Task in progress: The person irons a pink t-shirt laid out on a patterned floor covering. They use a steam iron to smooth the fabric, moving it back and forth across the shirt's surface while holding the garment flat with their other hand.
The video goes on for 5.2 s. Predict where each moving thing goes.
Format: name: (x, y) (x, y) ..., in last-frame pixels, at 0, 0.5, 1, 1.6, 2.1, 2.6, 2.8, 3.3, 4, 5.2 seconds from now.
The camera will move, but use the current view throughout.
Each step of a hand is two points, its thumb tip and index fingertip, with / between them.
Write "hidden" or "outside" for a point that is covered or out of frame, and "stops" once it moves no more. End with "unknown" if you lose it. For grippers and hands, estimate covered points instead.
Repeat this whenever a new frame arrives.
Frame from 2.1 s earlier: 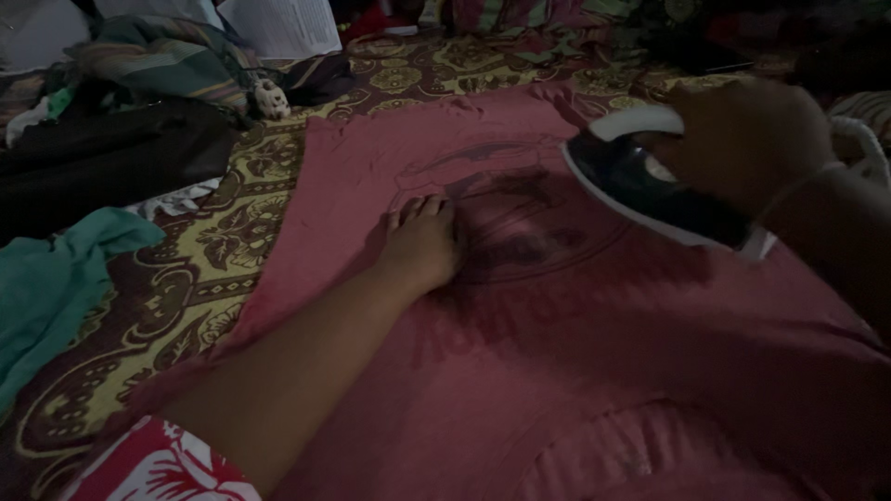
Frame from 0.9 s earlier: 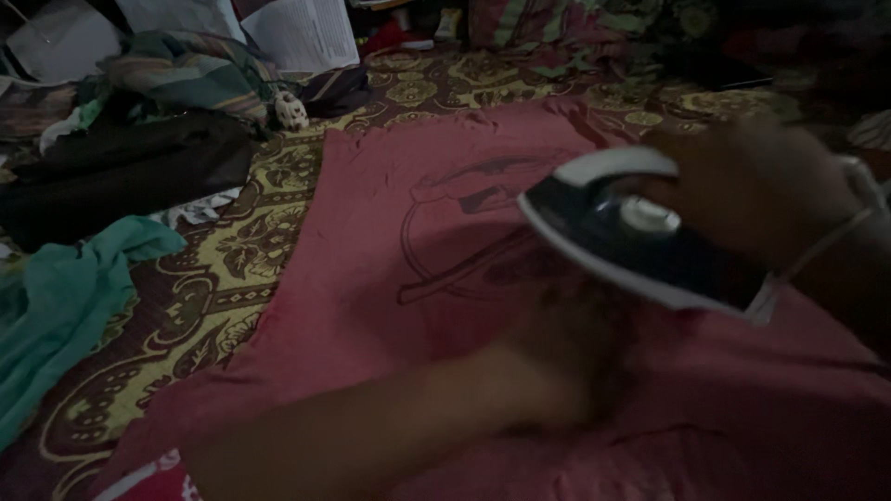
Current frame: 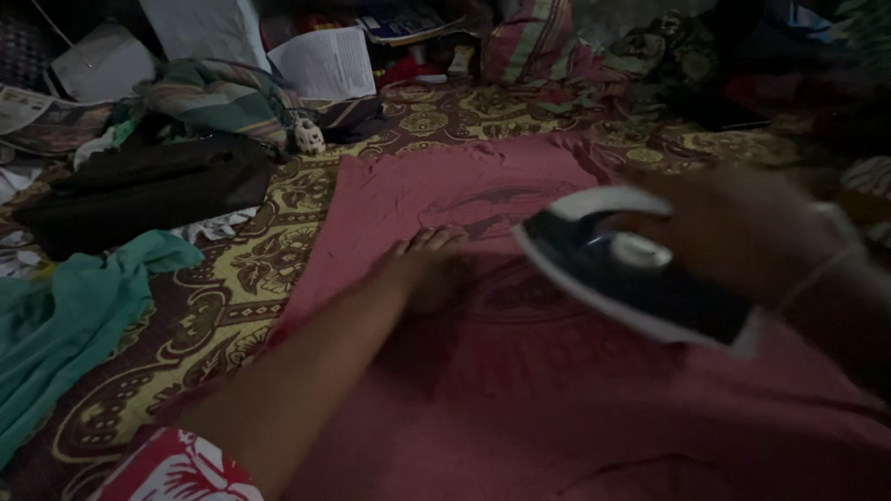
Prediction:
black and white steam iron: (633, 264) (689, 236) (661, 243) (683, 236) (619, 302) (639, 309) (623, 320) (642, 315) (610, 367) (549, 398)
left hand: (472, 272)/(466, 236) (459, 265)/(455, 235) (461, 263)/(454, 235) (458, 266)/(453, 237) (427, 252)/(431, 225) (427, 252)/(426, 227) (432, 257)/(429, 230) (466, 345)/(458, 297) outside/(433, 351) (390, 368)/(402, 316)
right hand: (630, 231)/(619, 183) (664, 209)/(719, 203) (640, 205)/(680, 196) (656, 196)/(678, 170) (607, 267)/(600, 241) (613, 296)/(603, 263) (572, 318)/(545, 260) (641, 291)/(627, 262) (617, 338)/(579, 306) (584, 365)/(534, 302)

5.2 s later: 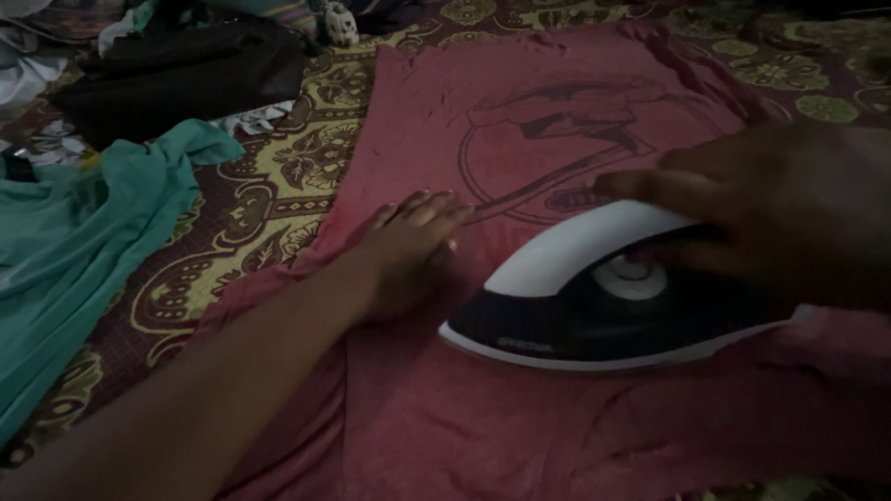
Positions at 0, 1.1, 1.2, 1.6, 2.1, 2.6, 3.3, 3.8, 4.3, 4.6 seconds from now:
black and white steam iron: (626, 292) (601, 289) (666, 269) (738, 252) (724, 259) (542, 410) (653, 269) (716, 220) (770, 214) (765, 203)
left hand: (453, 254)/(466, 204) (413, 167)/(460, 191) (420, 169)/(465, 194) (493, 298)/(499, 233) (466, 264)/(483, 213) (467, 257)/(483, 213) (453, 257)/(479, 219) (448, 261)/(468, 220) (494, 297)/(493, 227) (542, 372)/(564, 293)
right hand: (675, 260)/(622, 193) (694, 274)/(653, 194) (722, 254)/(681, 185) (769, 205)/(734, 153) (738, 225)/(727, 195) (550, 365)/(523, 308) (661, 234)/(653, 188) (740, 192)/(738, 157) (783, 178)/(783, 132) (764, 171)/(782, 118)

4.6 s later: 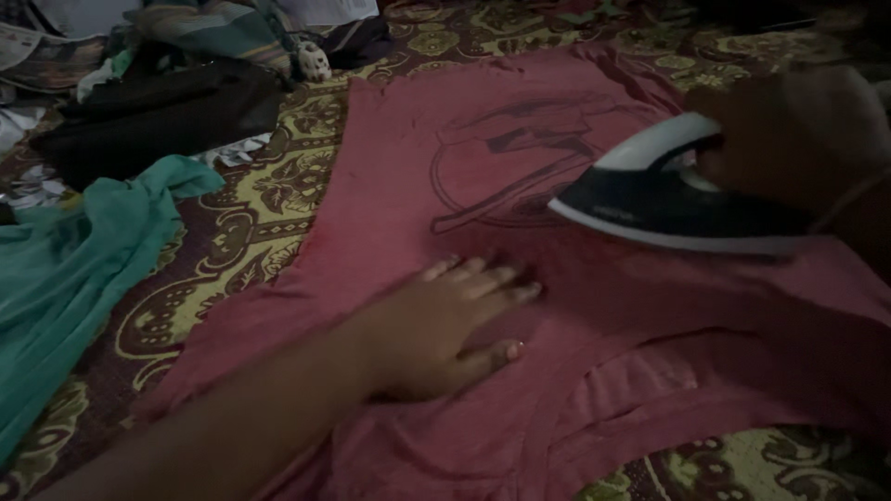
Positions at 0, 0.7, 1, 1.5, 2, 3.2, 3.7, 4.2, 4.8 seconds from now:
black and white steam iron: (693, 189) (684, 214) (674, 226) (688, 229) (883, 259) (888, 184) (846, 197) (885, 244) outside
left hand: (512, 354)/(527, 283) (492, 302)/(491, 254) (462, 282)/(471, 237) (464, 282)/(468, 234) (463, 292)/(468, 231) (709, 328)/(719, 274) (745, 352)/(764, 346) (616, 207)/(597, 160) (595, 224)/(584, 173)
right hand: (688, 161)/(696, 116) (685, 177)/(694, 143) (677, 185)/(671, 149) (685, 198)/(683, 155) (832, 215)/(824, 168) outside (856, 193)/(860, 154) (856, 204)/(851, 161) (854, 162)/(847, 115)

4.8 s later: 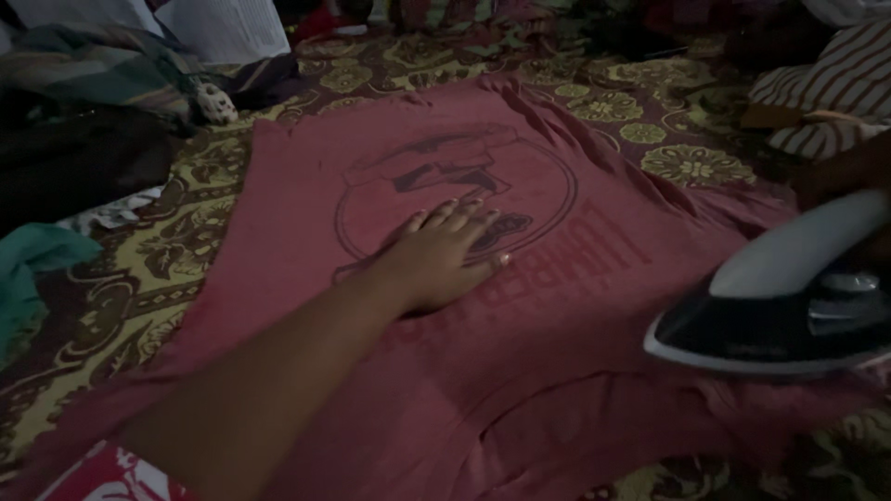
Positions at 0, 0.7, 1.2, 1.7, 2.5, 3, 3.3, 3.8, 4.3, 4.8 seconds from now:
black and white steam iron: (814, 295) (603, 229) (760, 198) (655, 228) (631, 229) (754, 191) (682, 206) (705, 208) (641, 233) (639, 233)
left hand: (504, 261)/(492, 207) (468, 232)/(463, 211) (468, 235)/(451, 200) (460, 229)/(435, 196) (463, 228)/(438, 199) (481, 246)/(477, 209) (480, 243)/(476, 209) (470, 234)/(457, 201) (497, 244)/(472, 192) (528, 274)/(532, 224)
right hand: (733, 184)/(723, 138) (590, 183)/(566, 161) (735, 137)/(711, 116) (627, 173)/(601, 152) (615, 184)/(601, 145) (700, 140)/(682, 108) (647, 163)/(622, 123) (681, 165)/(659, 127) (618, 186)/(591, 143) (608, 190)/(590, 147)

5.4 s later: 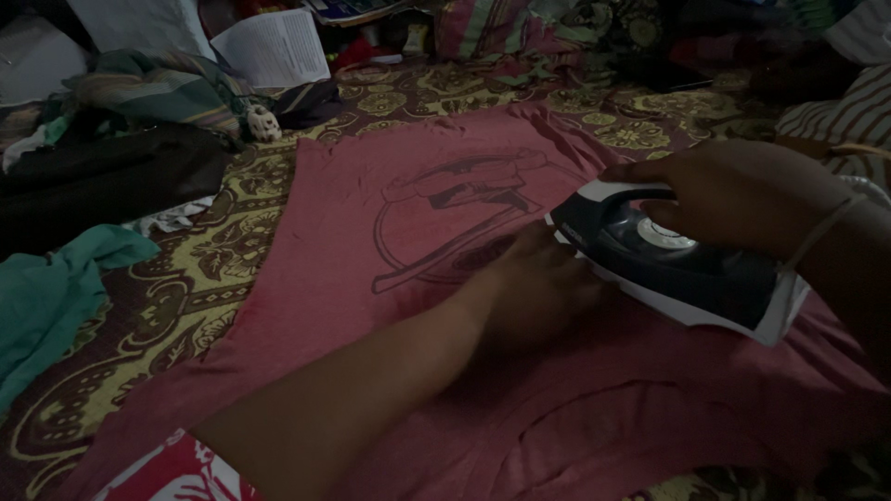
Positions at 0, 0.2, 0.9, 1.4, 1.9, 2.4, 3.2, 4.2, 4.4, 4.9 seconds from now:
black and white steam iron: (665, 253) (669, 253) (671, 252) (704, 254) (727, 228) (661, 270) (709, 241) (676, 217) (672, 245) (760, 212)
left hand: (565, 317)/(608, 280) (572, 309)/(640, 271) (570, 307)/(605, 271) (514, 252)/(498, 211) (513, 251)/(497, 213) (502, 251)/(494, 220) (504, 247)/(495, 215) (506, 251)/(498, 225) (505, 252)/(499, 225) (505, 249)/(493, 218)
right hand: (637, 214)/(613, 173) (639, 213)/(614, 172) (649, 210)/(617, 172) (678, 217)/(635, 183) (708, 185)/(664, 149) (630, 226)/(595, 195) (714, 195)/(659, 157) (694, 178)/(643, 131) (690, 196)/(637, 159) (775, 158)/(745, 121)

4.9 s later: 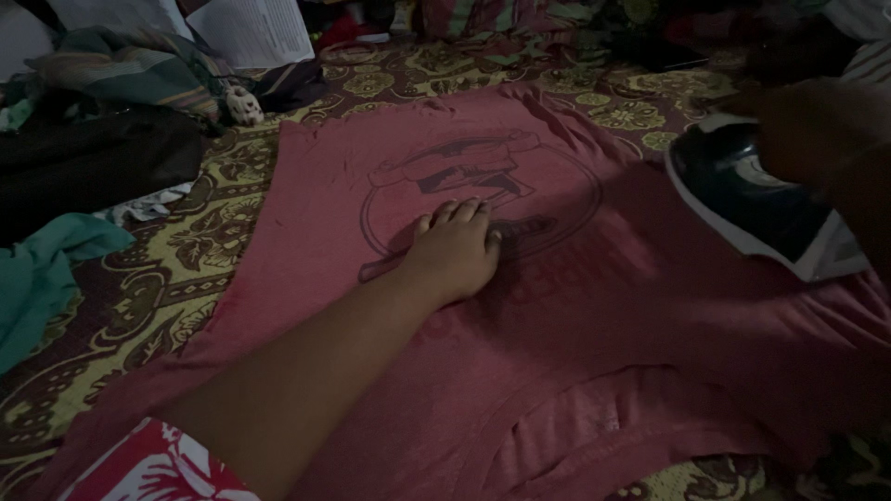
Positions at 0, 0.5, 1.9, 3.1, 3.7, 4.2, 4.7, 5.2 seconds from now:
black and white steam iron: (757, 192) (654, 254) (748, 184) (676, 233) (737, 206) (670, 248) (745, 217) (677, 244)
left hand: (495, 234)/(483, 202) (497, 240)/(488, 210) (528, 253)/(500, 198) (614, 331)/(620, 298) (574, 285)/(570, 249) (558, 264)/(510, 207) (544, 265)/(500, 207) (543, 268)/(500, 215)
right hand: (775, 135)/(744, 96) (659, 201)/(598, 157) (752, 142)/(723, 104) (697, 183)/(625, 135) (760, 149)/(687, 112) (689, 195)/(596, 150) (745, 152)/(699, 118) (707, 187)/(616, 132)

